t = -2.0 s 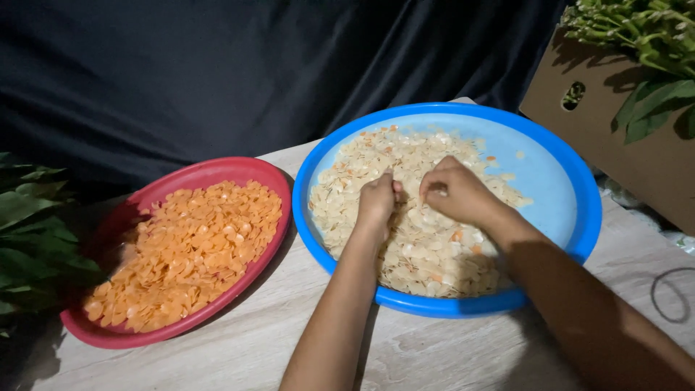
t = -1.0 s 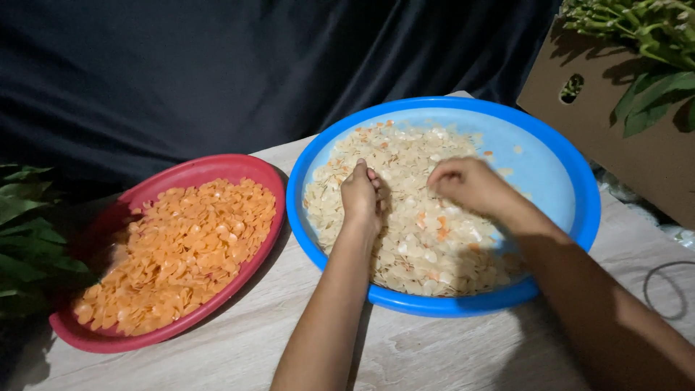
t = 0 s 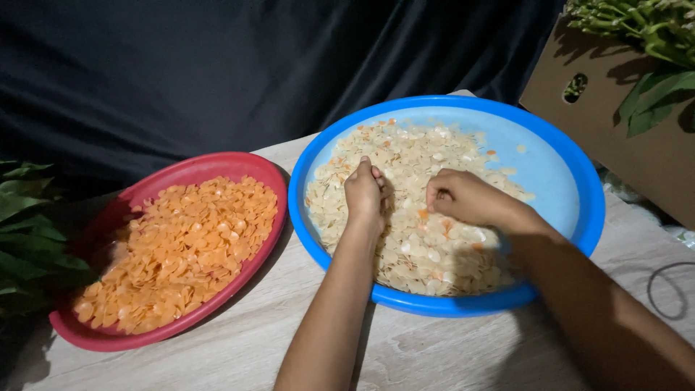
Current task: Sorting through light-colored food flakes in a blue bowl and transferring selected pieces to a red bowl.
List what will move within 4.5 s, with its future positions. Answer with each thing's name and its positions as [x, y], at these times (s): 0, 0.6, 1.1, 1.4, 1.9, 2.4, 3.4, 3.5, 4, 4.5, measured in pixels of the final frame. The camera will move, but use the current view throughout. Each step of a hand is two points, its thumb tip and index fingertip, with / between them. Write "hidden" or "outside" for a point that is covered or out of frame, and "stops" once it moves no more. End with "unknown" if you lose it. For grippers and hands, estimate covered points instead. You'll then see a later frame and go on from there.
left hand: [365, 160]/[379, 175] [367, 159]/[382, 174] [367, 160]/[382, 174] [368, 159]/[382, 175] [370, 159]/[384, 175] [406, 167]/[428, 202] [376, 159]/[382, 174] stops
right hand: [439, 208]/[439, 209] [429, 210]/[430, 215] [430, 196]/[432, 199] [435, 193]/[434, 192] [432, 235]/[430, 230] [425, 185]/[415, 182] [430, 204]/[414, 192] [436, 190]/[419, 175] [435, 206]/[423, 202] [433, 214]/[435, 215]

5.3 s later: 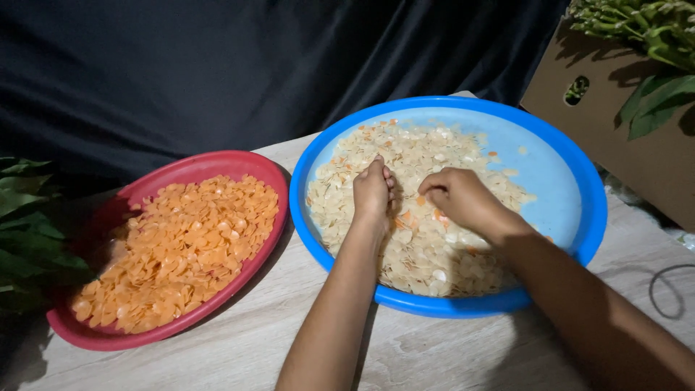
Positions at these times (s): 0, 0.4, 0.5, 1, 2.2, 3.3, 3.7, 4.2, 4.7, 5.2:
left hand: [379, 159]/[390, 175] [381, 160]/[391, 176] [382, 160]/[391, 177] [386, 161]/[395, 177] [385, 162]/[397, 177] [365, 154]/[382, 170] [370, 154]/[387, 174] [373, 154]/[387, 174] [375, 154]/[391, 174] [383, 162]/[406, 186]
right hand: [432, 193]/[419, 196] [431, 196]/[430, 200] [432, 193]/[428, 196] [431, 201]/[429, 204] [411, 179]/[401, 176] [416, 227]/[407, 225] [428, 203]/[420, 209] [422, 211]/[421, 216] [415, 227]/[419, 231] [411, 181]/[401, 179]

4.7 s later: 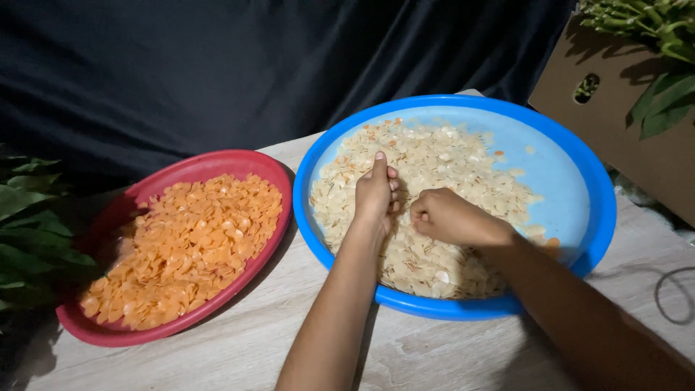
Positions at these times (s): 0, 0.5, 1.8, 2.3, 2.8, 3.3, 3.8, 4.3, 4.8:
left hand: [380, 153]/[395, 174] [387, 161]/[411, 186] [384, 155]/[391, 174] [384, 154]/[392, 174] [387, 155]/[394, 176] [392, 157]/[400, 177] [410, 168]/[418, 187] stops
right hand: [420, 227]/[424, 231] [415, 181]/[406, 178] [448, 191]/[430, 192] [450, 204]/[436, 198] [437, 213]/[433, 214] [446, 209]/[445, 214] [447, 185]/[446, 191] [453, 195]/[451, 200] [420, 226]/[413, 226]

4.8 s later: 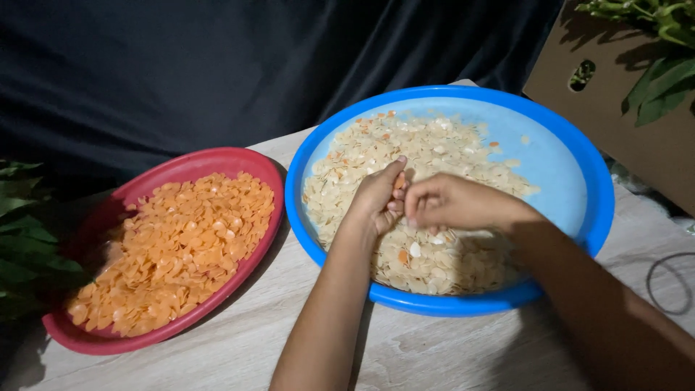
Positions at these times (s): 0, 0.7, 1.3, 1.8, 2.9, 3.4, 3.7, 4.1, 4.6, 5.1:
left hand: [404, 160]/[406, 179] [408, 160]/[403, 176] [401, 161]/[399, 176] [422, 165]/[409, 179] [398, 155]/[401, 176] [393, 150]/[398, 171] [393, 151]/[398, 172] [404, 159]/[416, 187] stops
right hand: [414, 221]/[407, 221] [431, 208]/[426, 208] [426, 206]/[423, 212] [452, 203]/[458, 218] [439, 216]/[442, 232] [434, 229]/[425, 227] [436, 229]/[435, 229] [429, 184]/[425, 185] [448, 193]/[443, 200] [446, 204]/[443, 206]

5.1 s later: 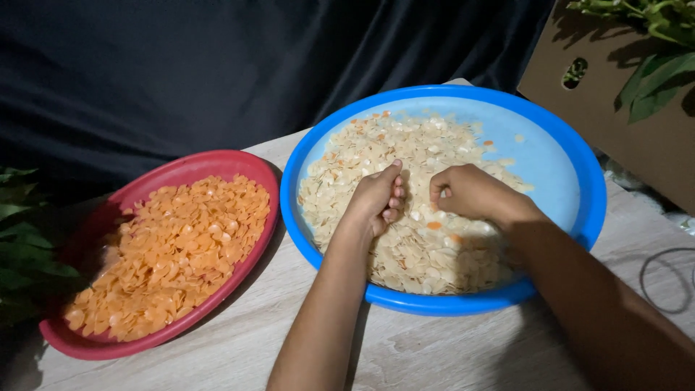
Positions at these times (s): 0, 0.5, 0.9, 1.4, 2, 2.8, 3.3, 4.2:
left hand: [401, 161]/[401, 181] [403, 164]/[407, 185] [415, 173]/[409, 185] [397, 161]/[409, 179] [408, 177]/[411, 183] [408, 165]/[414, 178] [412, 169]/[419, 181] [420, 170]/[424, 185]
right hand: [441, 203]/[438, 206] [431, 184]/[431, 188] [431, 185]/[429, 190] [438, 218]/[440, 224] [434, 212]/[432, 213] [469, 229]/[466, 231] [448, 228]/[449, 232] [432, 178]/[429, 186]

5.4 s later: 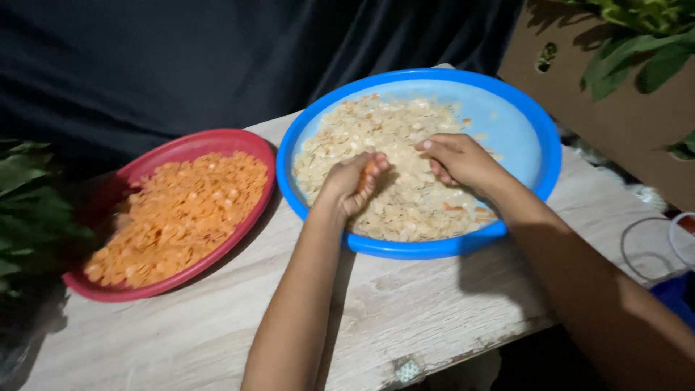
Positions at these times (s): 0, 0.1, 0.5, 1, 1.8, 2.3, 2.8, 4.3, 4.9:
handful of orange flakes: [369, 171] [337, 167] [220, 179] hidden hidden hidden hidden hidden hidden
handful of pale cream flakes: hidden hidden hidden hidden hidden [424, 145] [411, 143] [405, 150] hidden
left hand: [368, 153]/[381, 157] [334, 151]/[350, 151] [184, 173]/[214, 165] [114, 184]/[150, 182] [389, 166]/[334, 143] [436, 171]/[422, 126] [396, 128]/[399, 138] [377, 143]/[378, 128] [378, 145]/[378, 134]
right hand: [423, 142]/[415, 152] [427, 143]/[419, 153] [430, 149]/[422, 158] [428, 153]/[421, 163] [462, 150]/[472, 133] [423, 155]/[428, 136] [425, 119]/[442, 125] [419, 122]/[411, 111] [419, 143]/[412, 139]

